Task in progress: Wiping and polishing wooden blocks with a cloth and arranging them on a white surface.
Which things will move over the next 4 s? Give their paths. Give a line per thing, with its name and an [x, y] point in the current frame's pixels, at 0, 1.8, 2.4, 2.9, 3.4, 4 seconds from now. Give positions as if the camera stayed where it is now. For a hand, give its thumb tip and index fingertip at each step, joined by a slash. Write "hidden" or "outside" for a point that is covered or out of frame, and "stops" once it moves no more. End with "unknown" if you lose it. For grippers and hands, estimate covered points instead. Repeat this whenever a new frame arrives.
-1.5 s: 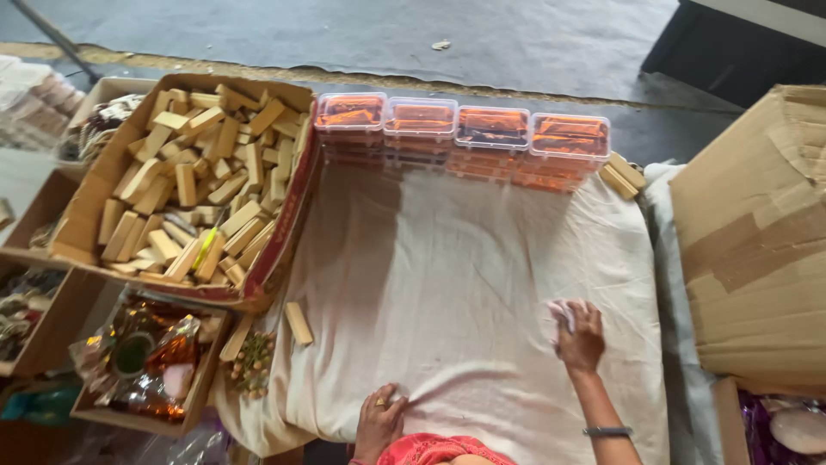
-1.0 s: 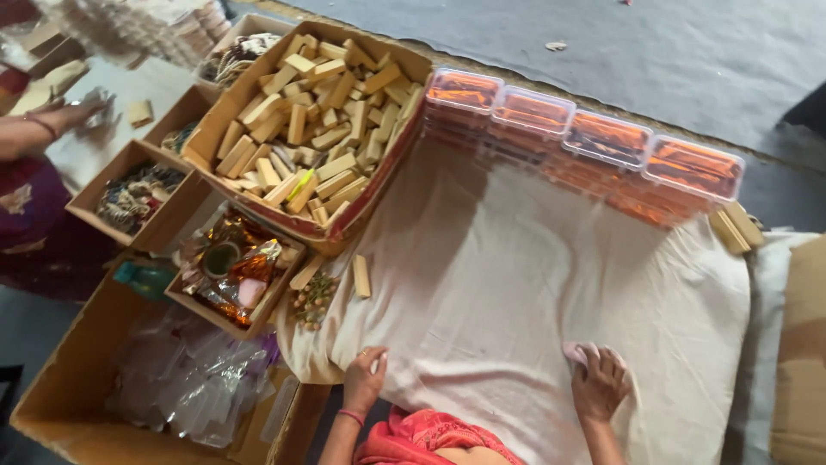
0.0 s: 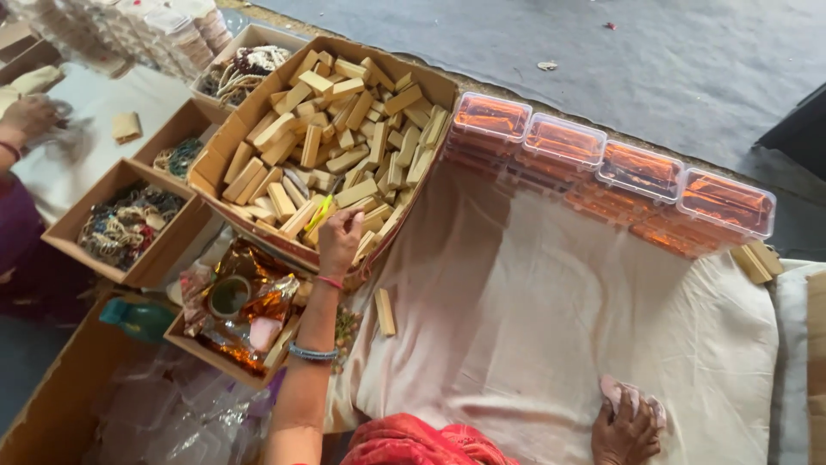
pink wiping cloth: [625, 395] [623, 418] [626, 435] [627, 429] [628, 421] [623, 416]
wooden block: hidden [401, 131] [426, 146] [352, 157] [392, 155] [508, 270]
left hand: [359, 213]/[360, 207] [412, 150]/[405, 148] [417, 168]/[412, 155] [373, 168]/[366, 167] [398, 172]/[388, 169] [477, 277]/[469, 273]
right hand: [606, 400]/[620, 391] [603, 398]/[617, 388] [631, 407]/[646, 399] unknown

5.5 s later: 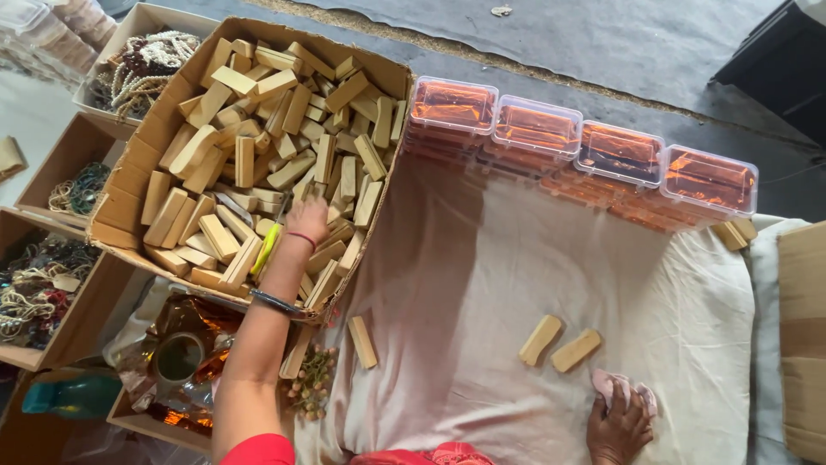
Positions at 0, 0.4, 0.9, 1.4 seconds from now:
wooden block: hidden [306, 192] [472, 313] [495, 306]
left hand: [324, 220]/[320, 208] [319, 192]/[310, 187] [492, 308]/[479, 300] [504, 369]/[502, 359]

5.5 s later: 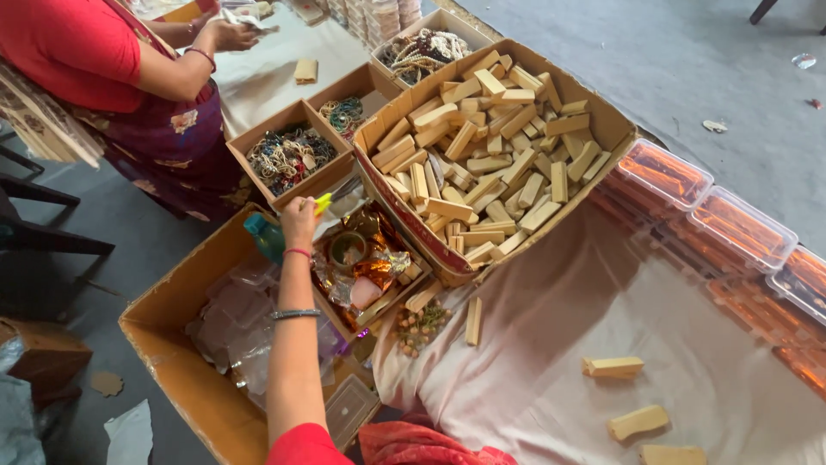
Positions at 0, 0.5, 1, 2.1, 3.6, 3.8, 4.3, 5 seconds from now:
pink wiping cloth: hidden hidden hidden outside [601, 432] [613, 435] [607, 424] [618, 422]
wooden block: [638, 422] [638, 422] [638, 422] [613, 442] [608, 414] [607, 421] [593, 429] [597, 432]
left hand: [311, 197]/[312, 204] [322, 239]/[324, 228] [369, 237]/[370, 230] [571, 452]/[566, 421] [579, 434]/[571, 405] [582, 436]/[577, 410] [578, 425]/[579, 414] [566, 418]/[566, 424]

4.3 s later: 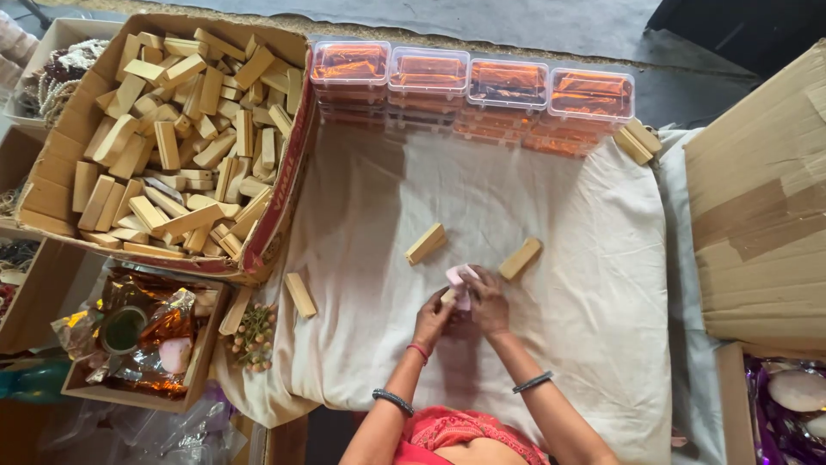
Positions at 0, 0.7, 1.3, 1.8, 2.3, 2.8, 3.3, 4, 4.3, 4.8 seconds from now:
pink wiping cloth: [461, 280] [468, 271] [456, 285] [453, 286] [474, 264] [470, 267] [471, 287] [456, 259] [438, 286] [469, 258]
wooden block: [450, 294] [459, 292] [471, 271] [472, 274] [458, 276] [455, 281] [447, 273] [446, 283] [457, 268] [456, 286]
left hand: [450, 297]/[449, 287] [443, 298]/[449, 301] [458, 304]/[448, 296] [458, 302]/[450, 296] [448, 288]/[452, 293] [446, 290]/[452, 289] [448, 293]/[426, 290] [443, 300]/[434, 290] [441, 301]/[434, 292] [443, 291]/[444, 281]
right hand: [469, 287]/[461, 272] [470, 270]/[469, 260] [461, 299]/[459, 279] [460, 300]/[453, 283] [480, 254]/[479, 243] [475, 262]/[470, 247] [474, 308]/[475, 282] [465, 279]/[455, 258] [451, 301]/[438, 285] [474, 271]/[468, 254]

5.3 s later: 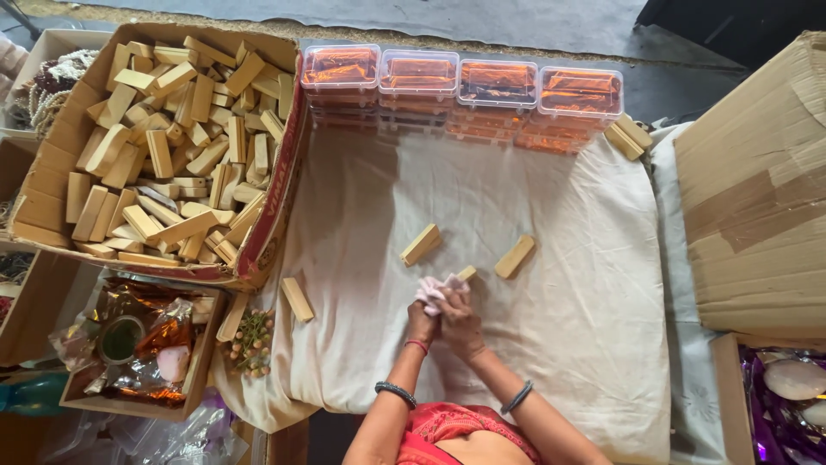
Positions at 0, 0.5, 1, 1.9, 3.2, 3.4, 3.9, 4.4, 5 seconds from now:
pink wiping cloth: [438, 292] [455, 267] [449, 265] [443, 300] [479, 270] [463, 263] [467, 265] [477, 284] [440, 272]
wooden block: [462, 276] [441, 285] [440, 287] [448, 270] [449, 272] [447, 280] [447, 282] [442, 274] [447, 261]
left hand: [444, 299]/[440, 296] [430, 284]/[444, 294] [427, 286]/[438, 292] [430, 284]/[441, 294] [437, 288]/[428, 274] [446, 299]/[438, 280] [445, 297]/[435, 288] [429, 284]/[439, 306] [439, 293]/[435, 289]
right hand: [443, 309]/[431, 293] [463, 290]/[455, 268] [458, 288]/[452, 267] [450, 319]/[445, 300] [493, 264]/[492, 250] [463, 275]/[463, 256] [465, 266]/[461, 248] [480, 303]/[477, 285] [444, 294]/[438, 275]

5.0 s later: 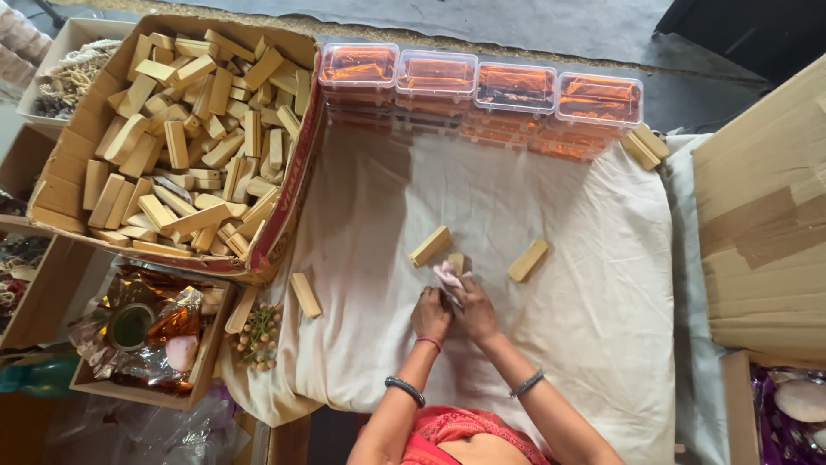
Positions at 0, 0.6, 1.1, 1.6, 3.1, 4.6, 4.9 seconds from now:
pink wiping cloth: [448, 276] [450, 277] [465, 253] [465, 313] [587, 310] [464, 276] [502, 254]
wooden block: [454, 266] [458, 266] [446, 275] [454, 278] [567, 290] stops
wooden block: [528, 260] [528, 260] [528, 260] [528, 260] [533, 261] [484, 271] [466, 273]
left hand: [445, 298]/[442, 294] [454, 301]/[444, 297] [441, 292]/[440, 289] [451, 297]/[442, 288] [527, 281]/[519, 261] [459, 298]/[455, 289] [458, 284]/[455, 280]
right hand: [451, 299]/[445, 280] [456, 297]/[451, 288] [462, 262]/[462, 248] [469, 338]/[460, 324] [575, 324]/[586, 304] [464, 285]/[464, 268] [498, 254]/[503, 243]

